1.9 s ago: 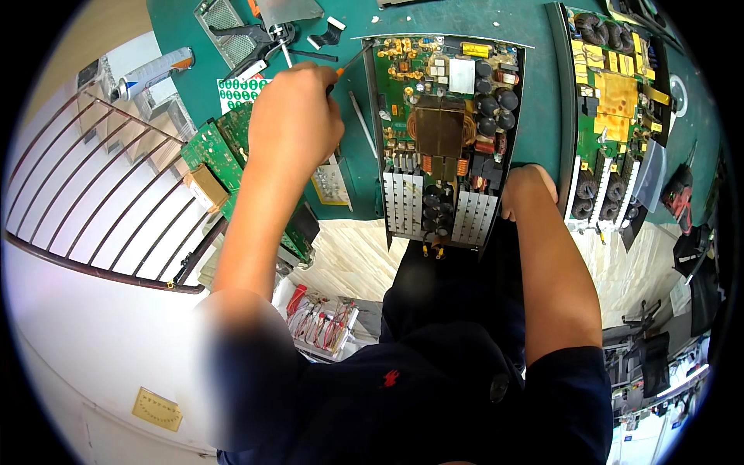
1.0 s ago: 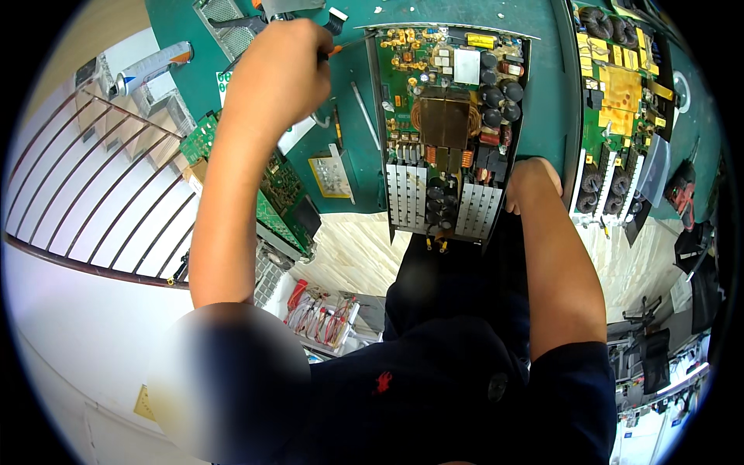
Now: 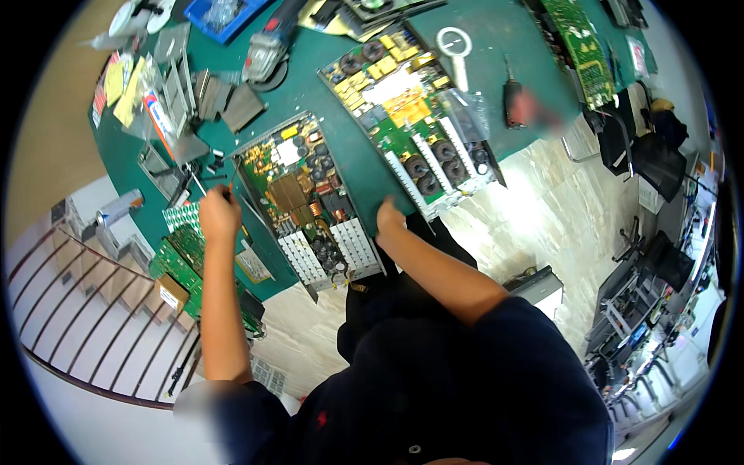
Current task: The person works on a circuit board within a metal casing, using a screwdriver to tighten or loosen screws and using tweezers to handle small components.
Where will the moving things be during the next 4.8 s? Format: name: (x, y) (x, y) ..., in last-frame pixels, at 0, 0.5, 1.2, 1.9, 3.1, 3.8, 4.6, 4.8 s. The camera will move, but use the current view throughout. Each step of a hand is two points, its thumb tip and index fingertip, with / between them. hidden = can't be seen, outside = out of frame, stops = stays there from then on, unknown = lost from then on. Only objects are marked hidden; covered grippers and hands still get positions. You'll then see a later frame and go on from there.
green and orange screwdriver: (229, 188) (288, 273) (330, 283) (330, 283) (289, 170) (258, 144) (257, 145) (250, 149)
left hand: (230, 195)/(227, 192) (291, 282)/(282, 274) (337, 294)/(326, 286) (336, 294)/(324, 286) (294, 248)/(280, 236) (293, 250)/(282, 241) (287, 234)/(281, 226) (288, 234)/(281, 225)
right hand: (385, 205)/(384, 218) (535, 127)/(535, 93) (525, 123)/(528, 98) (525, 122)/(527, 97) (297, 179)/(299, 164) (263, 146)/(261, 136) (261, 147)/(258, 137) (252, 150)/(252, 141)

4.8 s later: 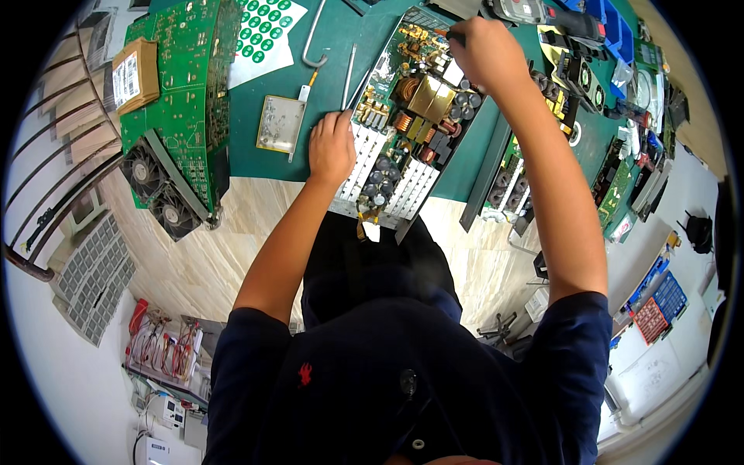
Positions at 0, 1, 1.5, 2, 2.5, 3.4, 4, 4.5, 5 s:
green and orange screwdriver: (449, 35) (425, 10) (446, 14) (453, 19) (460, 23) (457, 22) hidden hidden (455, 20)
right hand: (456, 40)/(457, 34) (445, 6)/(445, 3) (461, 13)/(464, 10) (464, 20)/(473, 18) (468, 24)/(477, 23) (470, 26)/(475, 22) (466, 16)/(469, 18) (453, 5)/(454, 7) (467, 19)/(466, 18)

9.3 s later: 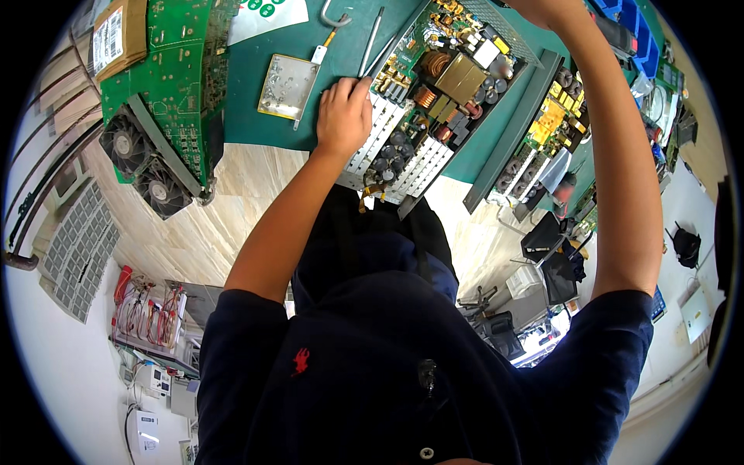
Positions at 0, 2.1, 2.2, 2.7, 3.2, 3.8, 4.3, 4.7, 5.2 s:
green and orange screwdriver: hidden (516, 37) (517, 39) (526, 42) (527, 36) (519, 26) outside outside hidden
right hand: outside (537, 53)/(537, 37) (538, 60)/(538, 40) (550, 65)/(546, 40) (554, 60)/(549, 33) (543, 41)/(540, 21) outside outside outside

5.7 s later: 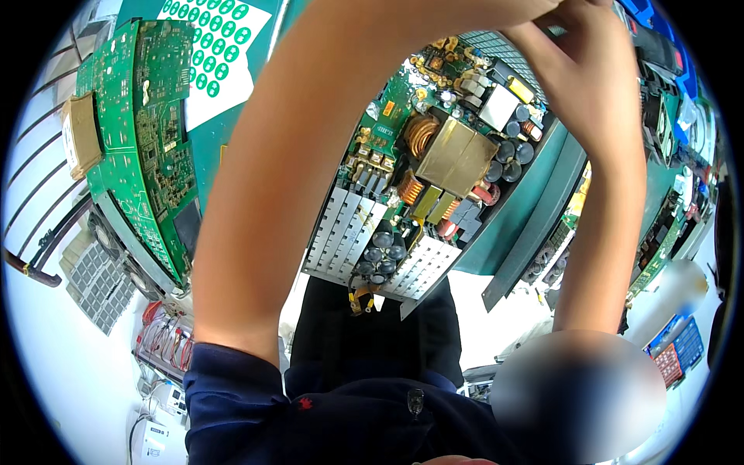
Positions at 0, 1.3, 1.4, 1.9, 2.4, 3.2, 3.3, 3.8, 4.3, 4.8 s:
right hand: (499, 5)/outside (462, 32)/(478, 41) (460, 32)/(476, 42) (460, 34)/(477, 38) (459, 33)/(477, 37) (462, 35)/(480, 40) (463, 35)/(481, 41) (465, 35)/(485, 50) stops

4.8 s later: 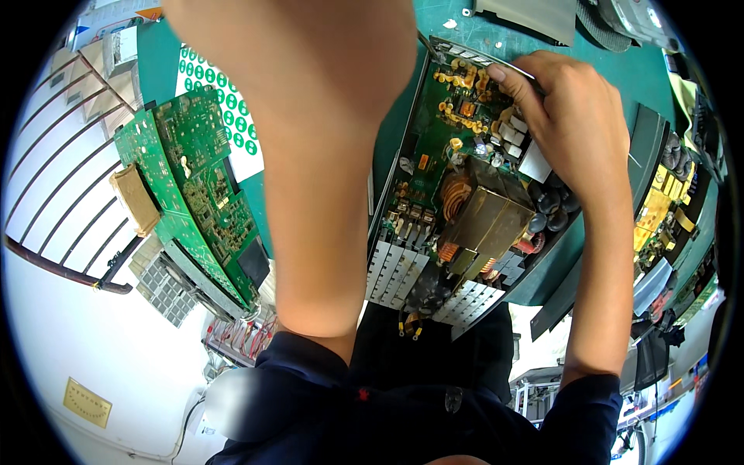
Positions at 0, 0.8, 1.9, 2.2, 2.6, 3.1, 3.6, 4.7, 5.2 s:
green and orange screwdriver: (420, 38) hidden (384, 138) (384, 126) (394, 122) (413, 117) (362, 178) hidden (371, 115)

